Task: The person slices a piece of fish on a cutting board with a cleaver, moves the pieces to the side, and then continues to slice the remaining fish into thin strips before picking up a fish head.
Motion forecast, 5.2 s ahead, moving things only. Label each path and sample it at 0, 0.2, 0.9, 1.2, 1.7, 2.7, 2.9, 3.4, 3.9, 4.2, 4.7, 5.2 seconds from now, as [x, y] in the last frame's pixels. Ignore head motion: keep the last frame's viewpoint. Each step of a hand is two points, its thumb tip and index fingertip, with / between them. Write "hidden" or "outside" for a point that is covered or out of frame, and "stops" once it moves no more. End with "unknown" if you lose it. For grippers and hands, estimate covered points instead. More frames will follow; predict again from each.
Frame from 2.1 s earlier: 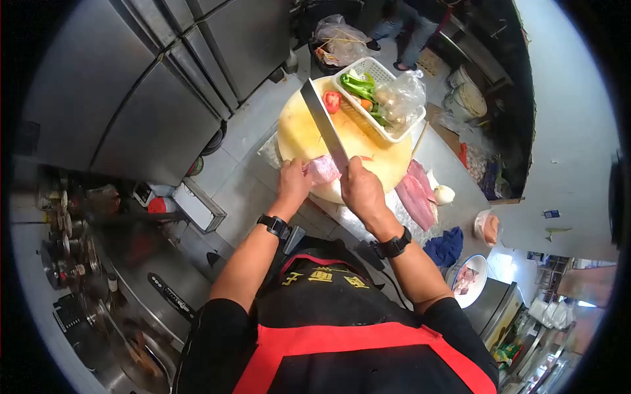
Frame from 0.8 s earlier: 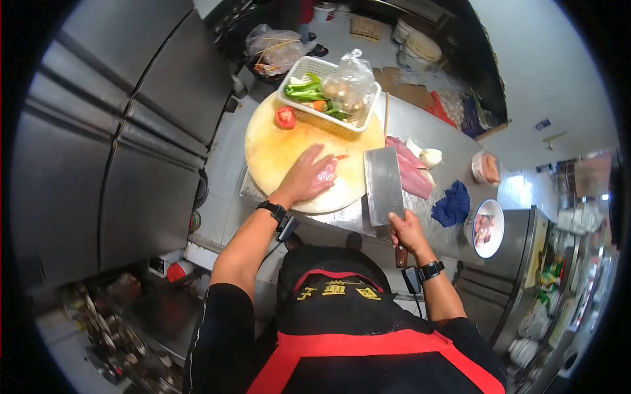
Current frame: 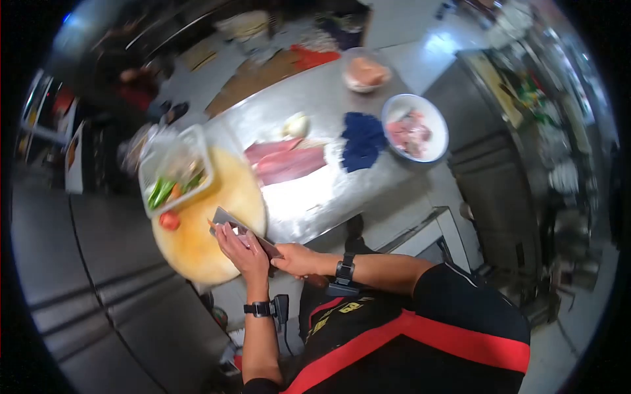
steel cleaver: [246, 234] [347, 183] [463, 165] [425, 168] [371, 161] [275, 228] [263, 247] [230, 247] [244, 251] [247, 264] [247, 264] [240, 265]
chopped bony fish pieces: [235, 233] [327, 168] [409, 132] stops
pink fish fillet: [291, 165] [291, 165] [302, 161] [305, 165] [237, 234] [227, 240] [226, 242] [226, 235] stops
left hand: [248, 234]/[227, 225] [347, 171]/[331, 145] [283, 167]/[276, 154] [291, 175]/[284, 170] [224, 224]/[228, 223] [221, 257]/[213, 253] [221, 257]/[213, 250] [210, 277]/[193, 259] [181, 285]/[159, 277] [224, 284]/[211, 265] unknown
right hand: [274, 261]/[281, 260] [355, 213]/[361, 217] [461, 198]/[459, 202] [427, 206]/[425, 207] [385, 202]/[386, 203] [294, 262]/[302, 260] [283, 282]/[289, 280] [253, 275]/[261, 271] [269, 272]/[274, 267] [270, 279]/[279, 280] [268, 279]/[279, 281] [261, 283]/[273, 283]

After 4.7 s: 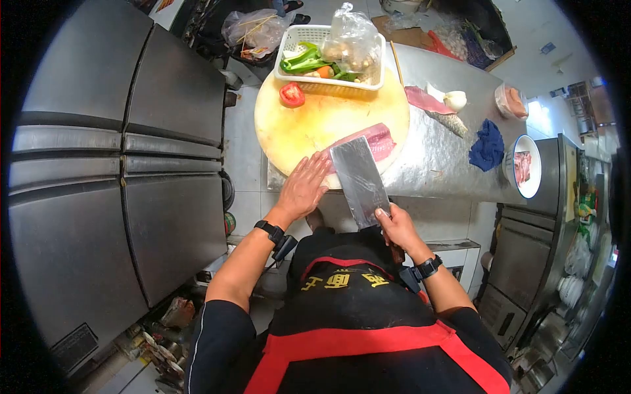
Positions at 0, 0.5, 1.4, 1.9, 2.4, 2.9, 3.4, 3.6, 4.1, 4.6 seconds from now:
steel cleaver: [360, 183] [353, 181] [348, 185] [363, 181] [355, 163] [350, 155] [360, 165] [358, 161] [351, 157] [343, 144]
right hand: [376, 209]/[380, 218] [368, 209]/[374, 216] [365, 213]/[377, 217] [379, 209]/[381, 212] [370, 190]/[376, 193] [364, 183]/[374, 189] [375, 193]/[386, 201] [372, 188]/[384, 197] [366, 187]/[377, 194] [360, 170]/[373, 173]

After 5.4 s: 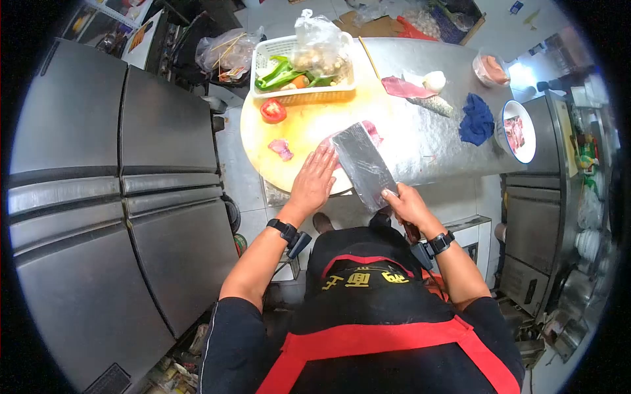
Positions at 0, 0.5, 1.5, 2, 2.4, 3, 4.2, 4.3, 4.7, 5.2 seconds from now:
steel cleaver: [364, 167] [365, 169] [341, 146] [336, 147] [333, 147] [355, 186] [362, 167] [359, 162] [355, 160] [337, 139]
left hand: [332, 177]/[336, 157] [322, 174]/[323, 151] unknown
right hand: [384, 193]/[392, 199] [385, 200]/[387, 200] [358, 175]/[373, 174] [354, 176]/[369, 174] [351, 176]/[366, 173] [376, 218]/[391, 215] [381, 194]/[395, 195] [377, 191]/[391, 191] [371, 189]/[386, 189] [352, 169]/[367, 167]

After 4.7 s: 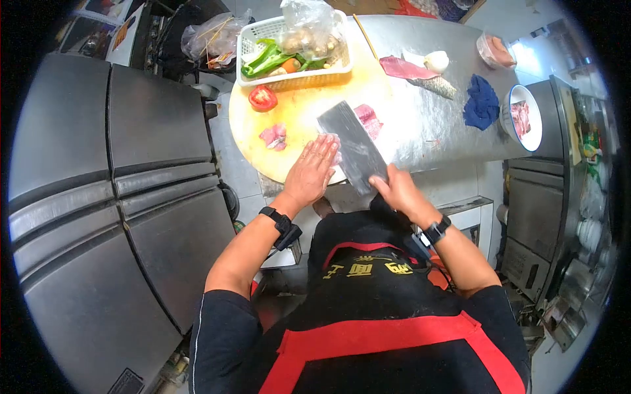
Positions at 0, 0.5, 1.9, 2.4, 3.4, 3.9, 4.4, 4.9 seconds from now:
steel cleaver: [353, 148] [332, 126] [373, 151] [355, 132] [340, 124] [350, 141] [379, 185] [378, 151]
pink fish slice: hidden [326, 142] [299, 139] [299, 139] [299, 139] [299, 139] [302, 126] hidden
left hand: [330, 170]/[333, 142] [330, 155]/[332, 140] [337, 163]/[335, 136] [338, 164]/[336, 136] [336, 167]/[336, 138] [333, 154]/[336, 144] [304, 137]/[299, 129] [349, 168]/[345, 140]
right hand: [371, 179]/[387, 178] [350, 158]/[367, 155] [392, 182]/[407, 185] [376, 160]/[391, 162] [357, 156]/[373, 153] [371, 173]/[385, 170] [401, 214]/[416, 213] [398, 181]/[413, 183]

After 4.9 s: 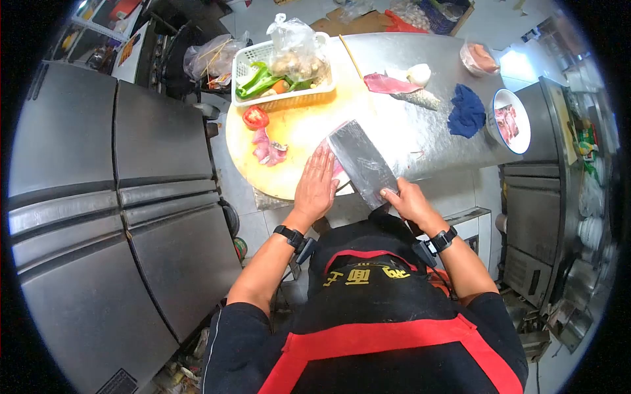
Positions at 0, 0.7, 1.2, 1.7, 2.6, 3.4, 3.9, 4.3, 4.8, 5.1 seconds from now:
steel cleaver: [363, 164] [341, 145] [338, 144] [328, 138] [363, 162] [328, 149] [366, 180] [360, 160] [350, 147] [337, 139]
right hand: [382, 192]/[398, 193] [362, 170]/[375, 167] [358, 174]/[368, 171] [348, 168]/[362, 165] [383, 193]/[398, 195] [351, 174]/[365, 171] [389, 210]/[404, 209] [379, 190]/[394, 192] [373, 174]/[388, 173] [357, 164]/[370, 163]

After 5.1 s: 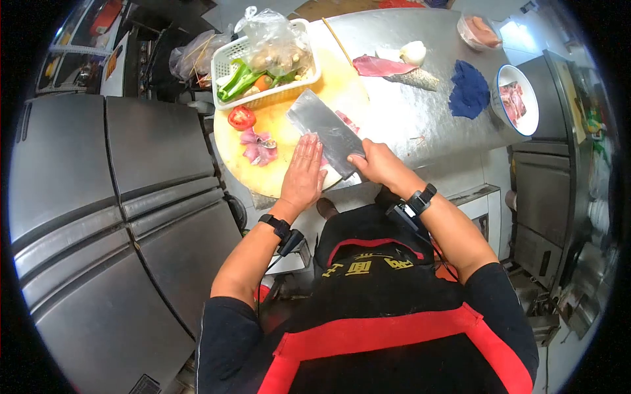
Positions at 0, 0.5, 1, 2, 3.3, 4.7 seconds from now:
steel cleaver: [326, 133] [329, 133] [333, 142] [364, 155] [347, 136] [337, 138]
left hand: [322, 170]/[319, 142] [322, 169]/[321, 143] [321, 169]/[319, 143] [303, 152]/[302, 142] [331, 164]/[324, 136] [317, 154]/[317, 151]
right hand: [350, 158]/[365, 154] [350, 163]/[366, 160] [355, 174]/[370, 169] [387, 189]/[402, 187] [374, 161]/[388, 156] [361, 163]/[374, 155]

